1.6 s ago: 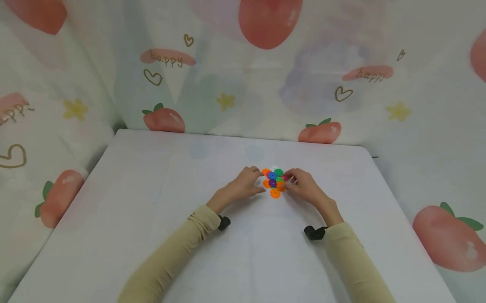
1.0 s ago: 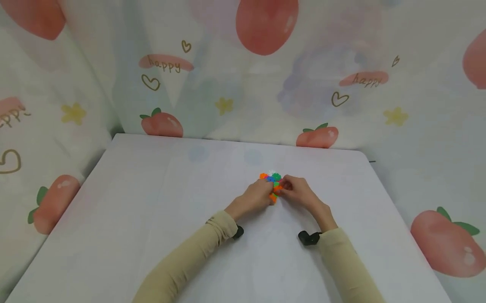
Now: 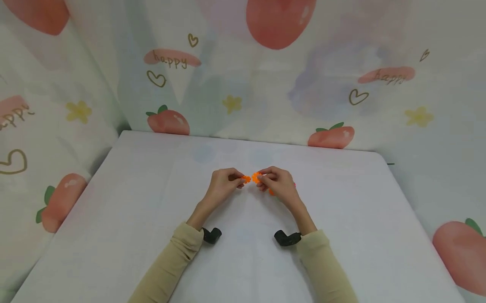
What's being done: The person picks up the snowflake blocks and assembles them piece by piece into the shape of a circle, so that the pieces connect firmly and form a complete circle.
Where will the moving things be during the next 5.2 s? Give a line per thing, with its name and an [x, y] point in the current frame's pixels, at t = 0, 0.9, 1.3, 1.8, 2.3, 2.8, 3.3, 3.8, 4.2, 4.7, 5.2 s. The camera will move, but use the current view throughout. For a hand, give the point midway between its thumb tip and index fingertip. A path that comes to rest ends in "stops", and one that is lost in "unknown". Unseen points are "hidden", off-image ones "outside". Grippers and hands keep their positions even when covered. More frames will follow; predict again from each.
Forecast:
orange snowflake block: [247, 179] [246, 179] [244, 190] [237, 191] [234, 190] [236, 192] [237, 191] [237, 193] [236, 197] [244, 203] [242, 201]
orange snowflake block: [257, 178] [254, 179] [251, 185] [242, 183] [239, 182] [241, 184] [242, 184] [242, 185] [240, 191] stops
blue snowflake block: [279, 182] [279, 182] [279, 182] [279, 182] [279, 182] [278, 183] [259, 183] [250, 184] [248, 188] [247, 189] [245, 184]
left hand: [254, 180] [255, 181] [257, 181] [249, 185] [246, 184] [248, 185] [248, 184] [248, 185] [250, 189] [252, 193] [250, 189]
right hand: [266, 176] [263, 177] [261, 181] [277, 178] [291, 181] [286, 182] [269, 181] [260, 184] [257, 187] [258, 187] [275, 179]

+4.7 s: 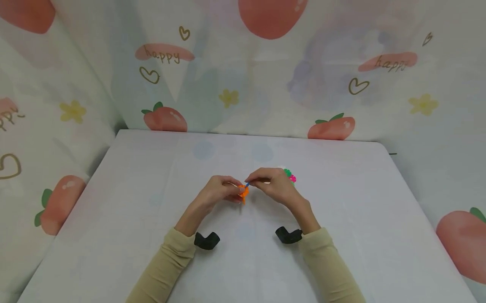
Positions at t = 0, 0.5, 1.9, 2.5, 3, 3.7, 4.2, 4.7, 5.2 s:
orange snowflake block: [244, 199] [242, 197] [241, 196] [241, 195] [240, 195] [238, 198] [241, 199] [251, 207] [248, 207]
light green snowflake block: hidden hidden [288, 181] [271, 172] [251, 173] [248, 176] [246, 177] [245, 183] [242, 183]
right hand: [257, 182] [275, 174] [297, 181] [278, 171] [261, 170] [257, 173] [255, 174] [254, 179] [264, 177]

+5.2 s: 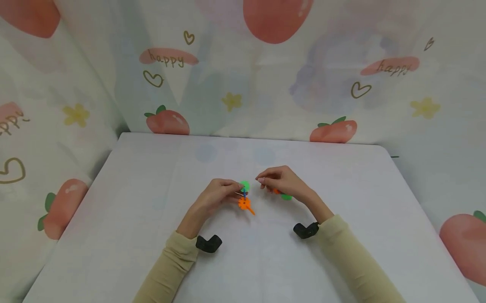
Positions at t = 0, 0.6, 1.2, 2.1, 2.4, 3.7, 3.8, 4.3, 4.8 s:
orange snowflake block: [245, 203] [243, 203] [243, 203] [243, 206] [244, 207] stops
blue snowflake block: [245, 194] [243, 194] [244, 195] [246, 197] [246, 198] [242, 204] stops
light green snowflake block: [245, 186] [244, 185] [244, 186] [248, 189] [248, 192] [242, 198] stops
orange snowflake block: [288, 191] [288, 191] [283, 189] [259, 185] [256, 188] [247, 189] stops
right hand: [267, 180] [293, 185] [293, 187] [270, 185] [264, 188] [276, 183] [281, 183] [289, 191] [284, 187]

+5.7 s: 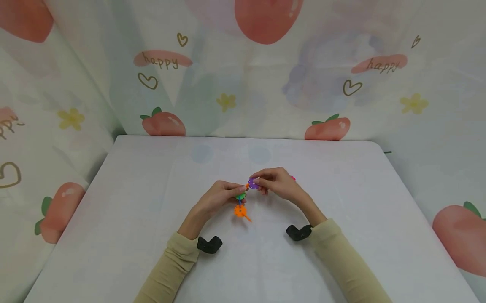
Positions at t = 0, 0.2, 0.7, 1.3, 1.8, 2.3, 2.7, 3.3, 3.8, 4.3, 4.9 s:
orange snowflake block: [248, 218] [244, 221] [263, 224] [261, 224] [259, 224] [260, 224] [260, 225] [263, 224] [261, 226] stops
orange snowflake block: [240, 211] [238, 214] [254, 221] [252, 221] stops
blue snowflake block: [241, 203] [239, 205] [250, 213] [247, 214] stops
light green snowflake block: [241, 196] [241, 198] [244, 205] [241, 205] stops
orange snowflake block: [247, 188] [247, 190] [247, 196] [244, 197] stops
purple snowflake block: [254, 183] [252, 187] [250, 189] [246, 188] stops
pink snowflake block: [274, 182] [274, 182] [274, 182] [274, 182] [274, 182] [276, 183] [271, 184] [258, 186] stops
right hand: [262, 181] [260, 183] [256, 183] [274, 178] [283, 180] [284, 184] [279, 184] [268, 186] [264, 187] stops

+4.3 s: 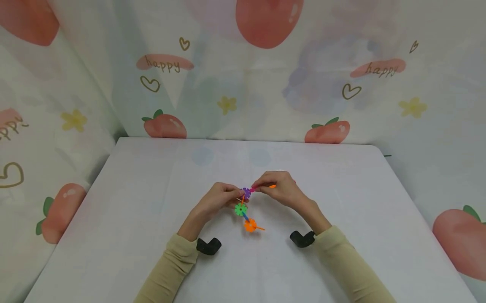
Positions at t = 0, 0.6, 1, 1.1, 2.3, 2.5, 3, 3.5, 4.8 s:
purple snowflake block: [246, 193] [246, 194] [246, 195] [246, 196] [247, 202] [246, 201] [242, 197] [240, 195] [242, 200]
pink snowflake block: [254, 189] [254, 190] [253, 192] [253, 192] [251, 195] [250, 191] [246, 189] [245, 187] [246, 194]
orange snowflake block: [273, 190] [273, 190] [273, 190] [273, 190] [273, 190] [273, 190] [273, 190] [275, 189] [252, 189]
right hand: [263, 189] [261, 190] [261, 192] [261, 193] [258, 195] [261, 187] [278, 184] [282, 189] [259, 185]

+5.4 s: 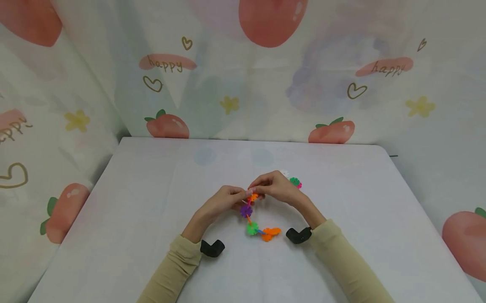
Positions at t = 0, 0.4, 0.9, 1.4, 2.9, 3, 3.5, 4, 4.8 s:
orange snowflake block: [253, 196] [248, 193] [248, 193] [248, 193] [250, 194] [250, 194] [249, 199] [245, 201] [243, 200]
orange snowflake block: [274, 178] [274, 178] [274, 178] [275, 178] [258, 191] [258, 191] [253, 194] [250, 192] [250, 192]
right hand: [259, 189] [269, 181] [283, 179] [284, 178] [266, 192] [266, 191] [263, 193] [264, 188] [287, 178]

